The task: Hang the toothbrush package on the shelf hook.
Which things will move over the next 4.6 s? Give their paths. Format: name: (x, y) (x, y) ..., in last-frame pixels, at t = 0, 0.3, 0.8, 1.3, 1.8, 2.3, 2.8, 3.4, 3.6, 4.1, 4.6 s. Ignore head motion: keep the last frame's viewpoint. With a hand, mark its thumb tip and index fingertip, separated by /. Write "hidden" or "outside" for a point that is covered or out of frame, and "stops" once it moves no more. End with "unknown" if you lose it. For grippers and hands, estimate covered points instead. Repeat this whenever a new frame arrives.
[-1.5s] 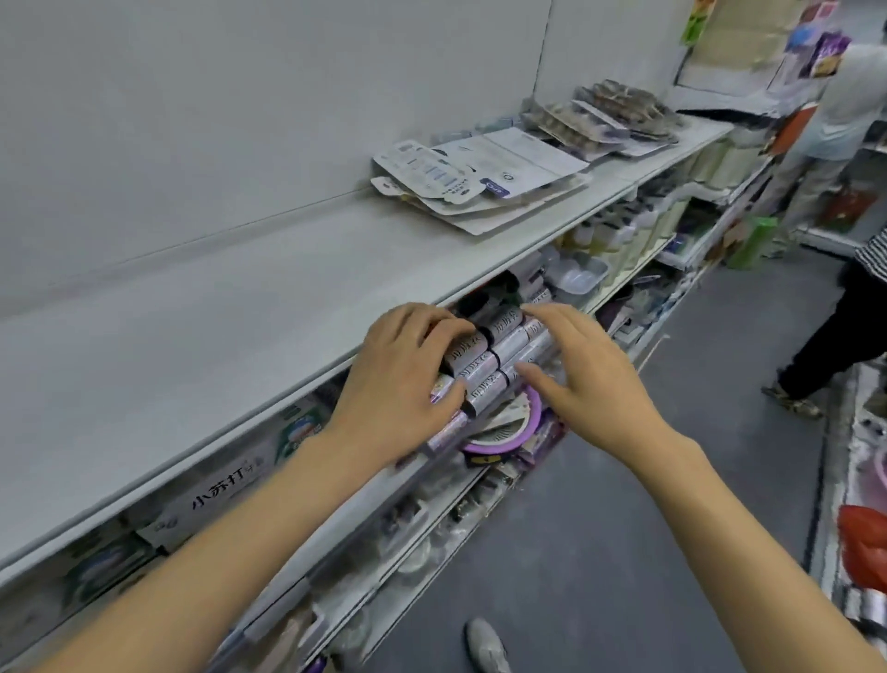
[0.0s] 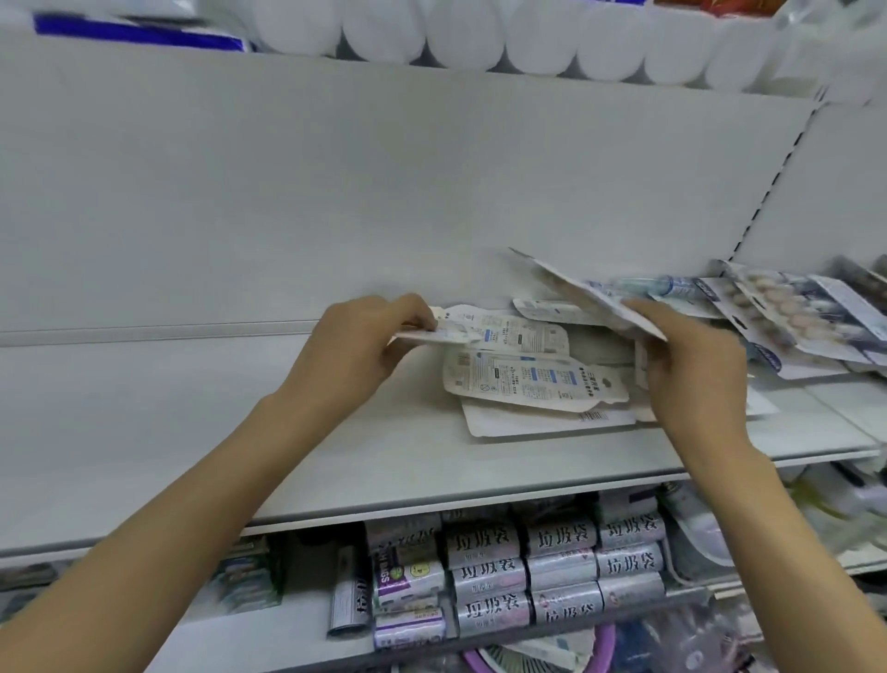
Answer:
six-piece toothbrush pack: (589, 296) (580, 230) (300, 216) outside hidden hidden hidden hidden hidden hidden hidden
green toothbrush bear pack: (437, 333) (357, 296) outside hidden hidden hidden hidden hidden hidden hidden hidden
left hand: (414, 338)/(426, 326) (349, 313)/(342, 275) outside unknown
right hand: (660, 350)/(628, 303) (598, 280)/(599, 283) (312, 265)/(322, 247) outside unknown

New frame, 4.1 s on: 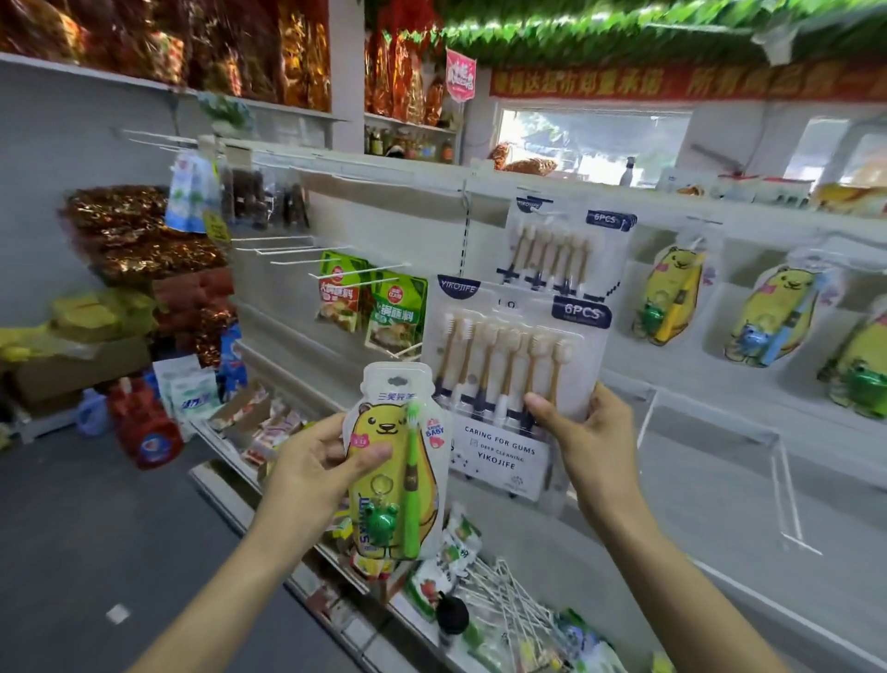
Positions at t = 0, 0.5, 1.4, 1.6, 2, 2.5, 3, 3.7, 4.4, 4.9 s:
six-piece toothbrush pack: (510, 386) (521, 296) (535, 281) (542, 277) stops
green toothbrush bear pack: (395, 465) (416, 395) (437, 349) (441, 346) (451, 347) (477, 369) (535, 424) (867, 579) outside outside
left hand: (399, 444)/(391, 414) (414, 389)/(417, 367) (440, 345)/(446, 327) (443, 342)/(450, 329) (449, 342)/(457, 332) (479, 362)/(491, 353) (546, 419)/(559, 409) (786, 642)/(807, 598) outside outside
right hand: (531, 397)/(537, 380) (535, 300)/(542, 290) (547, 280)/(553, 267) (554, 276)/(559, 263) (558, 276)/(563, 271) (578, 343)/(594, 343) (597, 379)/(574, 388) outside outside outside

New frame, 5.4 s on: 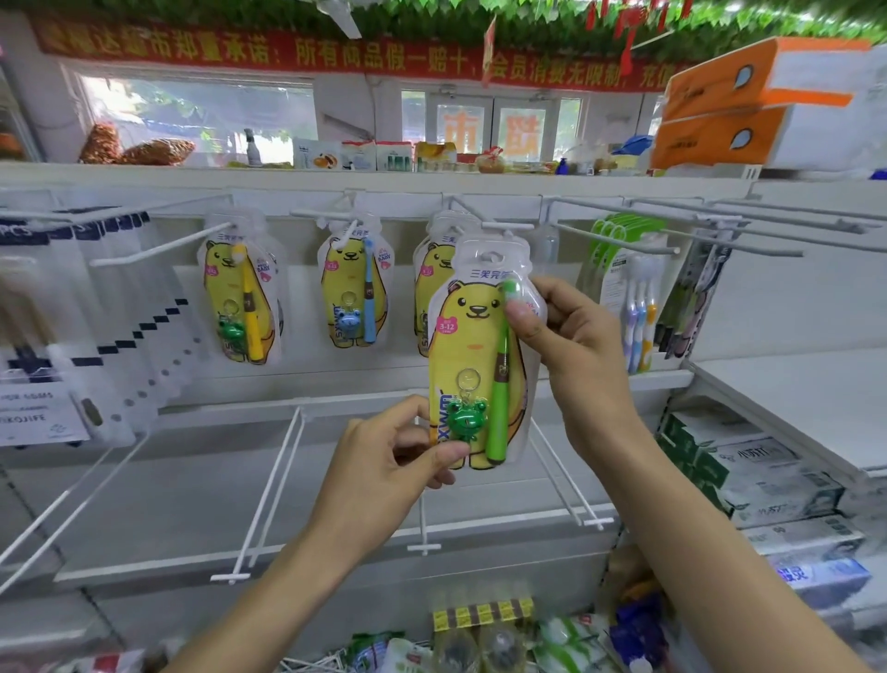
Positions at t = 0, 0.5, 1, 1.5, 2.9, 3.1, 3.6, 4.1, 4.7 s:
green toothbrush bear pack: (481, 354) (465, 315) (450, 296) stops
left hand: (464, 444)/(456, 430) (451, 382)/(445, 375) (443, 355)/(435, 356) (430, 382)/(435, 401) outside outside outside outside outside
right hand: (510, 307)/(505, 288) (483, 277)/(479, 265) (466, 258)/(471, 270) (487, 308)/(495, 305) outside outside outside outside outside

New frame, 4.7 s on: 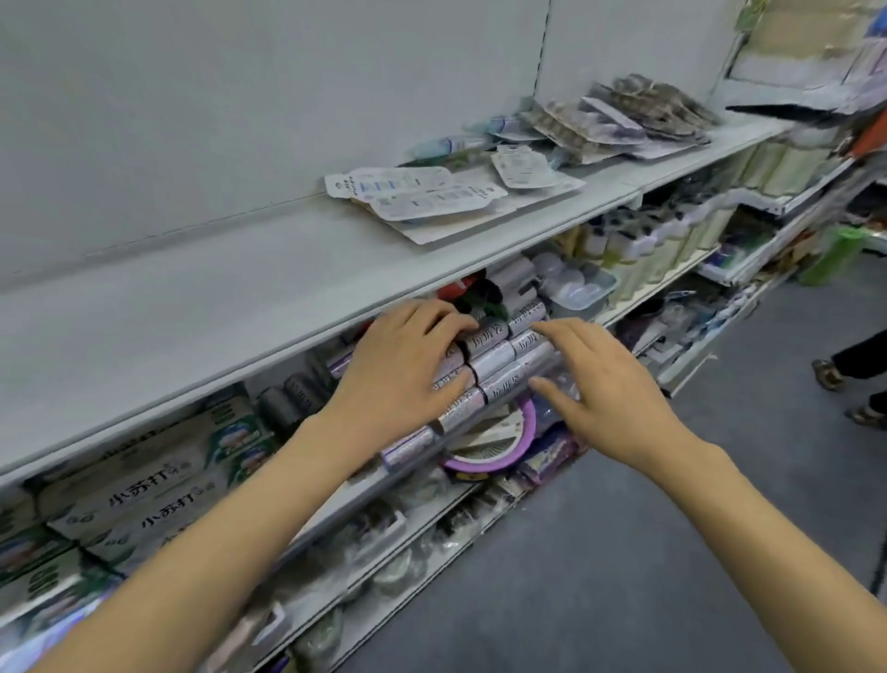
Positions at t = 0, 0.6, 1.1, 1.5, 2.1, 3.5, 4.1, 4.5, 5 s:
blue toothbrush bear pack: (437, 201) (447, 205) (403, 185) (321, 182) (265, 231) hidden hidden hidden hidden
yellow toothbrush bear pack: (388, 182) (388, 182) (388, 182) (387, 177) (372, 148) hidden hidden hidden hidden
left hand: (465, 369)/(465, 324) (437, 213)/(449, 171) (368, 185)/(390, 165) (319, 192)/(329, 175) (314, 261)/(303, 238) unknown
right hand: (534, 380)/(537, 326) (518, 242)/(510, 203) (469, 173)/(453, 146) (403, 195)/(399, 178) (399, 149)/(403, 154) unknown

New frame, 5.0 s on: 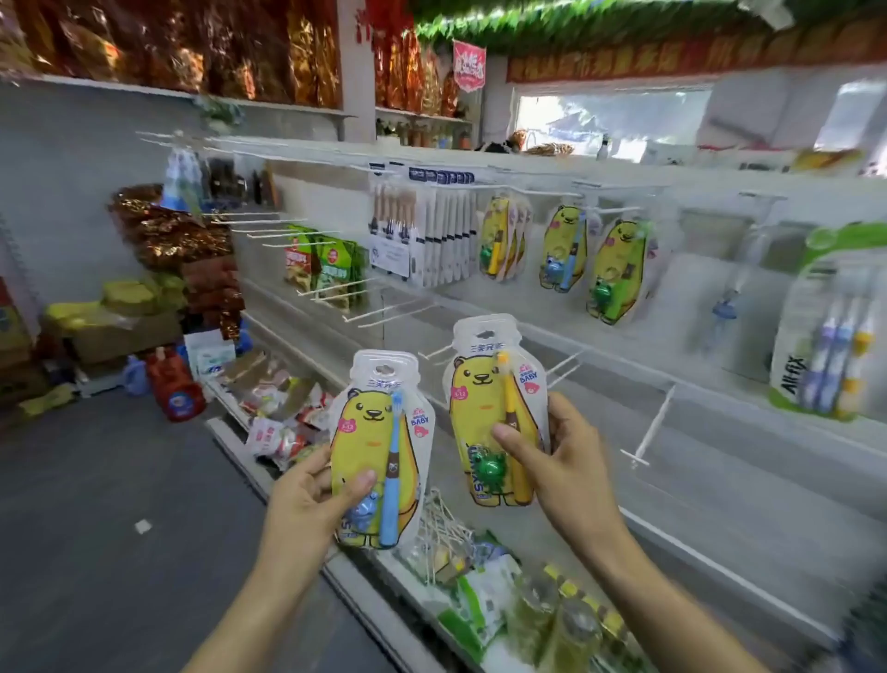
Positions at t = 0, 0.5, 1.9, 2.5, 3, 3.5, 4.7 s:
blue toothbrush bear pack: (380, 451) (330, 387) (335, 267) (346, 269) (358, 266) (369, 270) (417, 247)
yellow toothbrush bear pack: (495, 412) (457, 381) (402, 234) (422, 231) (480, 226) (489, 228) (489, 228)
left hand: (373, 480)/(371, 444) (343, 421)/(348, 400) (351, 301)/(362, 295) (361, 305)/(374, 298) (369, 301)/(380, 295) (382, 308)/(392, 300) (435, 333)/(451, 327)
right hand: (497, 428)/(504, 398) (460, 400)/(475, 373) (407, 248)/(416, 235) (427, 241)/(435, 228) (481, 230)/(487, 225) (489, 231)/(494, 233) (473, 258)/(495, 245)

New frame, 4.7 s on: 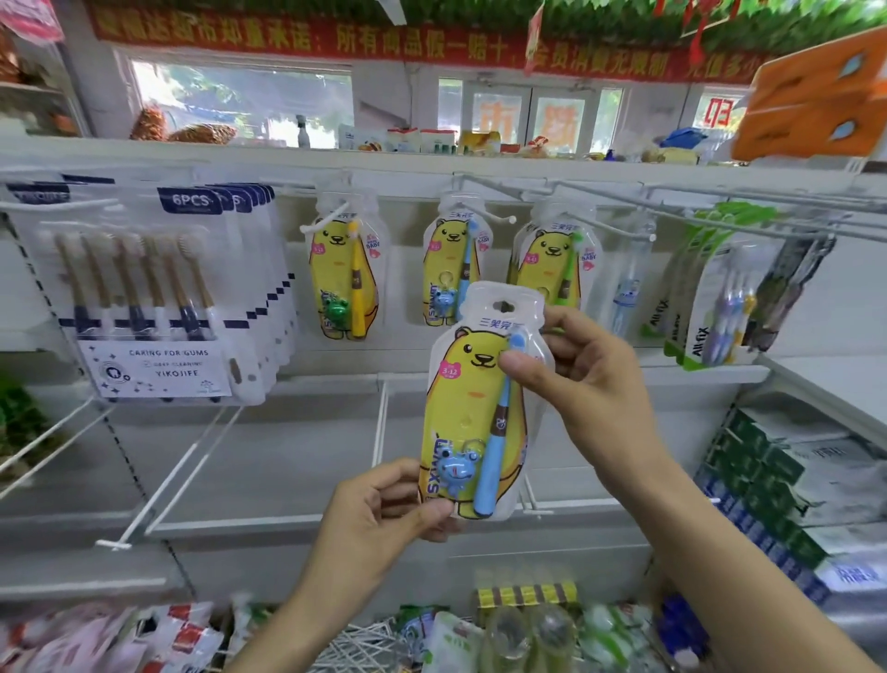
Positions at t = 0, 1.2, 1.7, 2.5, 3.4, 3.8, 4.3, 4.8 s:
blue toothbrush bear pack: (484, 402) (503, 305) (475, 277) (471, 261) (467, 268) (467, 268) hidden hidden
left hand: (456, 506)/(456, 473) (470, 413)/(466, 396) (451, 365)/(449, 354) (439, 334)/(444, 328) (517, 475)/(516, 409) (679, 595)/(668, 511) outside outside
right hand: (508, 359)/(509, 319) (512, 263)/(511, 256) (484, 244)/(484, 242) (469, 246)/(481, 237) (578, 466)/(564, 418) (832, 646)/(829, 562) outside outside

